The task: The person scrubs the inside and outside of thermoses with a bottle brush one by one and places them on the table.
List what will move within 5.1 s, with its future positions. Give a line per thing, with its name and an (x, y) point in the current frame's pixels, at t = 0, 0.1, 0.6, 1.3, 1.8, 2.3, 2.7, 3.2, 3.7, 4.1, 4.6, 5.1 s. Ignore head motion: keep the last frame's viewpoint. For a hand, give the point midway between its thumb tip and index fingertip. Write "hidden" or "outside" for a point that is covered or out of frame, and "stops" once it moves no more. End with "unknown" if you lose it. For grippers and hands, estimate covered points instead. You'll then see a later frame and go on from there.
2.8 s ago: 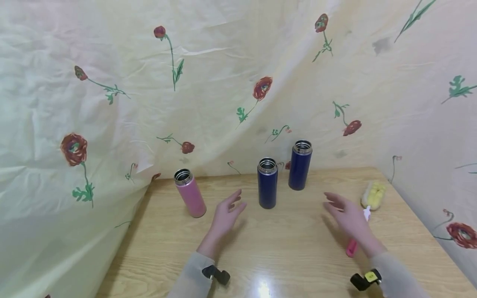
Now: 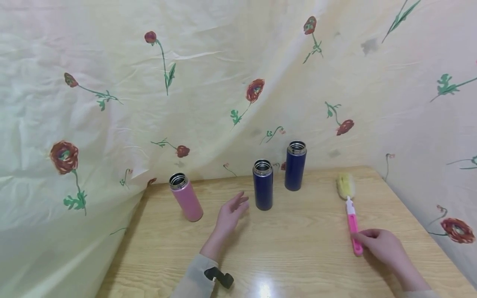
pink-handled bottle brush with yellow sponge: (350, 211) (351, 210) (359, 204) (368, 195) (402, 186) (383, 150) (311, 129) (289, 125) (267, 134) (263, 149) (264, 163) (266, 164)
left hand: (253, 197) (253, 197) (256, 196) (258, 178) (270, 175) stops
right hand: (364, 233) (366, 232) (379, 223) (403, 209) (453, 207) (449, 156) (355, 103) (311, 94) (273, 108) (269, 129) (269, 153) (273, 152)

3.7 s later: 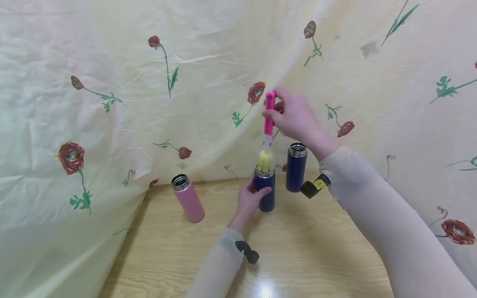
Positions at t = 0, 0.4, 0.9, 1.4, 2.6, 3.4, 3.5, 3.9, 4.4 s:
pink-handled bottle brush with yellow sponge: (268, 135) (264, 150) (265, 164) (267, 165) (268, 166) (268, 163) (266, 161) (265, 155) (269, 152)
right hand: (274, 110) (270, 130) (270, 154) (274, 153) (274, 158) (272, 149) (271, 146) (268, 135) (274, 131)

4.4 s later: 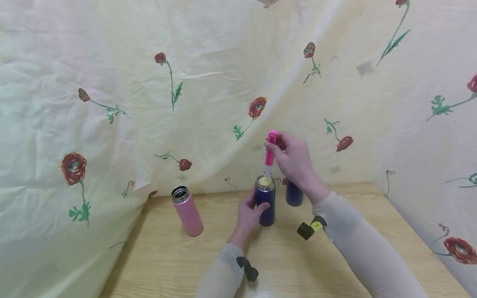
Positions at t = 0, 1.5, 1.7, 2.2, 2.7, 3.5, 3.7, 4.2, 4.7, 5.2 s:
pink-handled bottle brush with yellow sponge: (269, 165) (291, 181) (289, 179) (289, 176) (286, 174) (275, 195) (281, 198) (284, 200) (288, 201) (298, 201)
dark blue thermos: (265, 201) (255, 215) (255, 220) (261, 224) (259, 223) (257, 223) (258, 221) (259, 221) (259, 223) (258, 226)
left hand: (271, 194) (265, 211) (264, 212) (272, 216) (269, 214) (269, 216) (269, 215) (271, 216) (271, 219) (270, 222)
right hand: (275, 143) (316, 157) (312, 156) (308, 150) (305, 147) (286, 183) (293, 185) (298, 190) (305, 188) (326, 185)

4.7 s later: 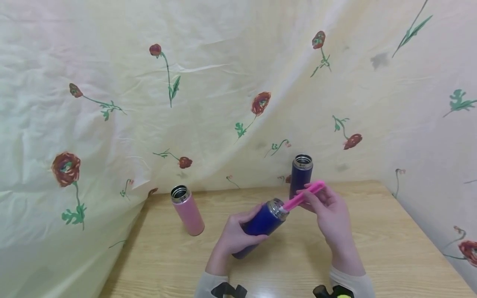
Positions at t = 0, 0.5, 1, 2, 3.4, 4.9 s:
pink-handled bottle brush with yellow sponge: (292, 204) (303, 204) (311, 203) (315, 203) (292, 206) (316, 203)
right hand: (311, 190) (334, 187) (349, 184) (354, 185) (314, 192) (361, 184)

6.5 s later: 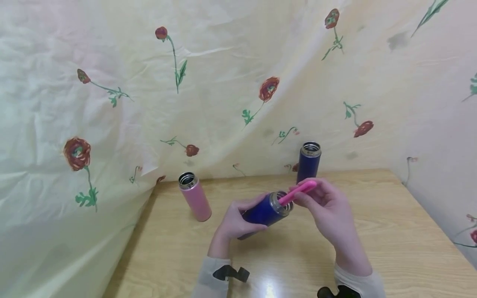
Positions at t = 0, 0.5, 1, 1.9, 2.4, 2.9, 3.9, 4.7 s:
pink-handled bottle brush with yellow sponge: (289, 197) (296, 195) (306, 193) (323, 194) (315, 193) (309, 203) (290, 199) (291, 198)
right hand: (305, 191) (322, 182) (344, 177) (369, 175) (357, 176) (353, 191) (308, 193) (309, 189)

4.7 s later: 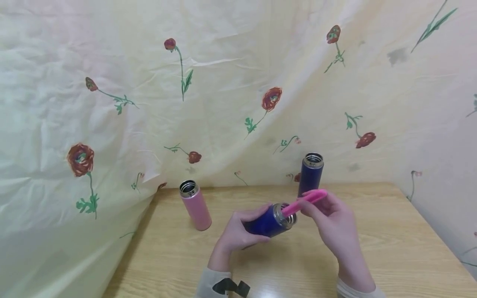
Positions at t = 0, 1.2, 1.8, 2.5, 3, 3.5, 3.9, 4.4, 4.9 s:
pink-handled bottle brush with yellow sponge: (292, 208) (316, 203) (294, 211) (297, 208) (311, 204) (315, 205) (318, 205) (327, 203) (330, 204)
right hand: (310, 199) (351, 192) (308, 207) (322, 195) (345, 188) (350, 188) (356, 188) (369, 187) (374, 189)

